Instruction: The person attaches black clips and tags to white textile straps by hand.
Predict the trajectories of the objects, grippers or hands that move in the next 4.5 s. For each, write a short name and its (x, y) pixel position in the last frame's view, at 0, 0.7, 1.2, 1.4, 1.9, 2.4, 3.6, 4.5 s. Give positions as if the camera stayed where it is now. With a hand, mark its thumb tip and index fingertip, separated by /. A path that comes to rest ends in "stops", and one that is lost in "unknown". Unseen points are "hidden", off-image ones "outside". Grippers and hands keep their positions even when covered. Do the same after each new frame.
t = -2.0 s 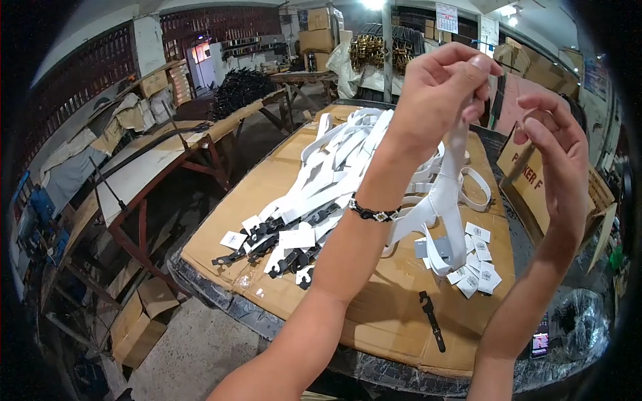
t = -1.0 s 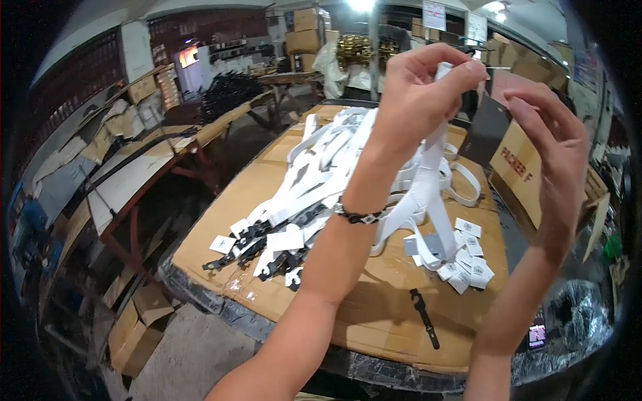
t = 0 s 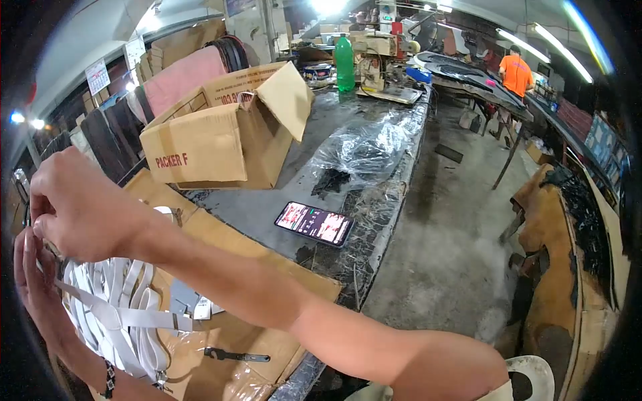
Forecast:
grey and white hang tag: hidden hidden hidden (72, 248) (41, 276) hidden hidden hidden
left hand: (36, 255)/(33, 227) (32, 242)/(37, 231) stops
right hand: (46, 224)/(48, 216) (41, 227)/(43, 218) (39, 243)/(41, 229) (36, 238)/(41, 230) (33, 191)/(41, 200) (41, 213)/(53, 222) (43, 224)/(49, 219) (66, 166)/(77, 166)

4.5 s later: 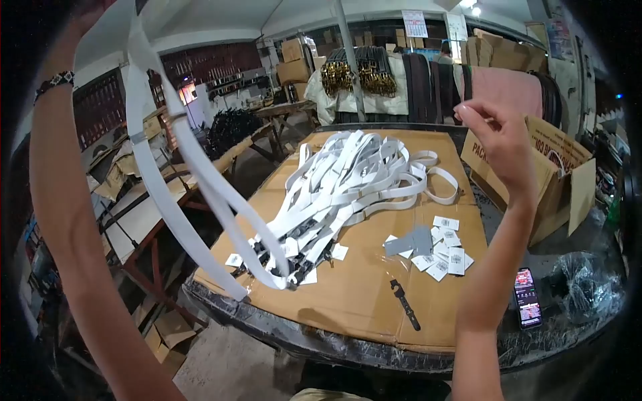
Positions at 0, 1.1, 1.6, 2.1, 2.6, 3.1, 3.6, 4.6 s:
white suspender strap: (142, 60) (260, 106) (309, 188) (301, 194) (297, 192) hidden hidden hidden
right hand: (465, 109)/(465, 114) (443, 119)/(448, 121) (438, 125)/(442, 128) (436, 137)/(443, 137) (444, 143)/(450, 144) (317, 174)/(286, 192) (310, 164)/(292, 170) (310, 222)/(319, 191)

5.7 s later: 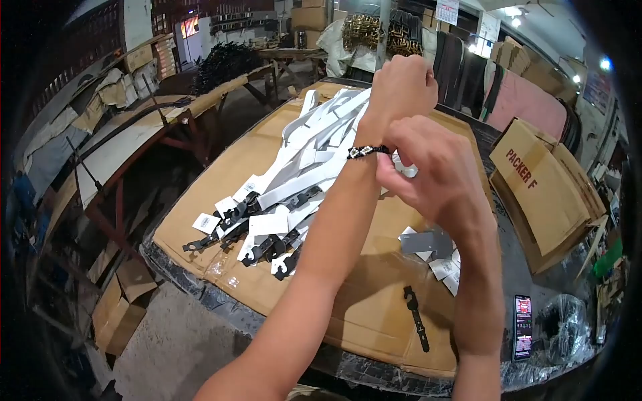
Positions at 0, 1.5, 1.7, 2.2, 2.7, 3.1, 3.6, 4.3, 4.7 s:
left hand: (428, 76)/(427, 76) (392, 68)/(399, 66) (393, 65)/(400, 62) (416, 94)/(419, 97) (419, 86)/(425, 91) (420, 92)/(422, 95) (435, 120)/(427, 121) (436, 121)/(434, 113) (430, 99)/(444, 97)
right hand: (385, 159)/(399, 149) (383, 151)/(389, 145) (384, 155)/(392, 149) (398, 148)/(406, 143) (404, 147)/(409, 143) (410, 144)/(413, 136) (402, 139)/(410, 130) (403, 152)/(400, 137) (411, 147)/(410, 111)

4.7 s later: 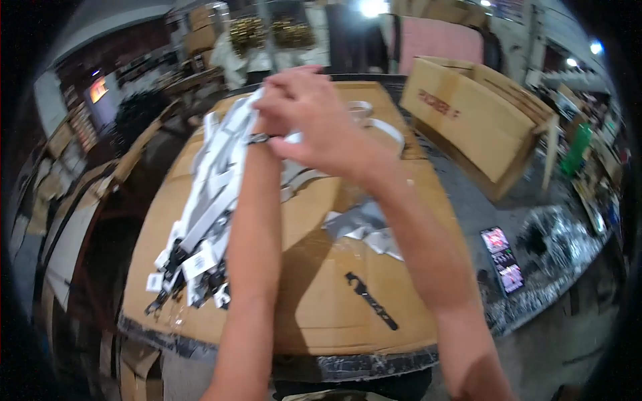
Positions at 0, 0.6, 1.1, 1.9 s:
left hand: (294, 79)/(312, 69) (321, 86)/(325, 91) (337, 121)/(342, 118) (351, 127)/(355, 123)
right hand: (280, 140)/(262, 106) (445, 19)/(446, 9) (508, 128)/(513, 127) (500, 131)/(506, 129)

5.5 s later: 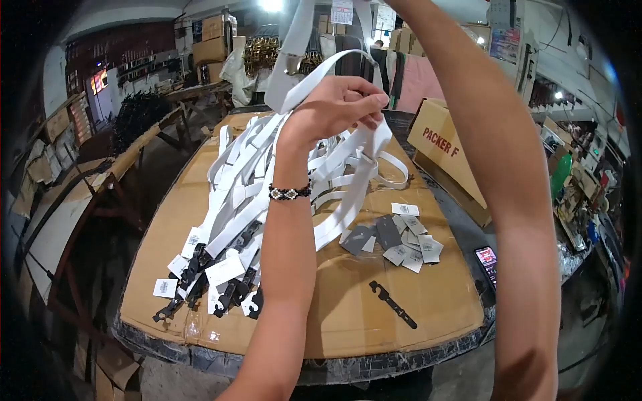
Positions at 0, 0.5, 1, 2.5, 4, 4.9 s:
white suspender strap: hidden (349, 107) (325, 90) (373, 165) (319, 159) (362, 153)
black plastic hanger clip: (393, 305) (393, 305) (393, 305) (393, 305) (390, 283) (398, 87)

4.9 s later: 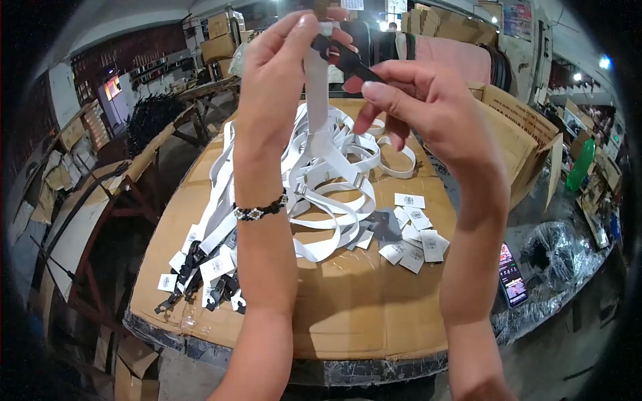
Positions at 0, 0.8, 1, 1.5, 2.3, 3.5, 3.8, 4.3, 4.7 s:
white suspender strap: (321, 145) (327, 146) (332, 149) (311, 155) (351, 156) (341, 161) (340, 156) (343, 152) (337, 154)
black plastic hanger clip: (351, 62) (370, 84) (391, 85) (357, 52) (369, 42) (355, 60) (353, 60) (354, 62) (343, 57)
left hand: (310, 19)/(341, 17) (336, 14)/outside (362, 32)/(387, 31) (334, 23)/(354, 20) (353, 27)/(378, 16) (342, 58)/(353, 38) (340, 64)/(353, 33) (338, 58)/(352, 33) (331, 60)/(339, 36)
right hand: (370, 85)/(356, 99) (366, 53)/(342, 78) (381, 45)/(355, 64) (363, 60)/(358, 49) (372, 49)/(383, 52) (362, 71)/(369, 61) (361, 63)/(377, 60) (363, 60)/(373, 52) (359, 75)/(384, 29)

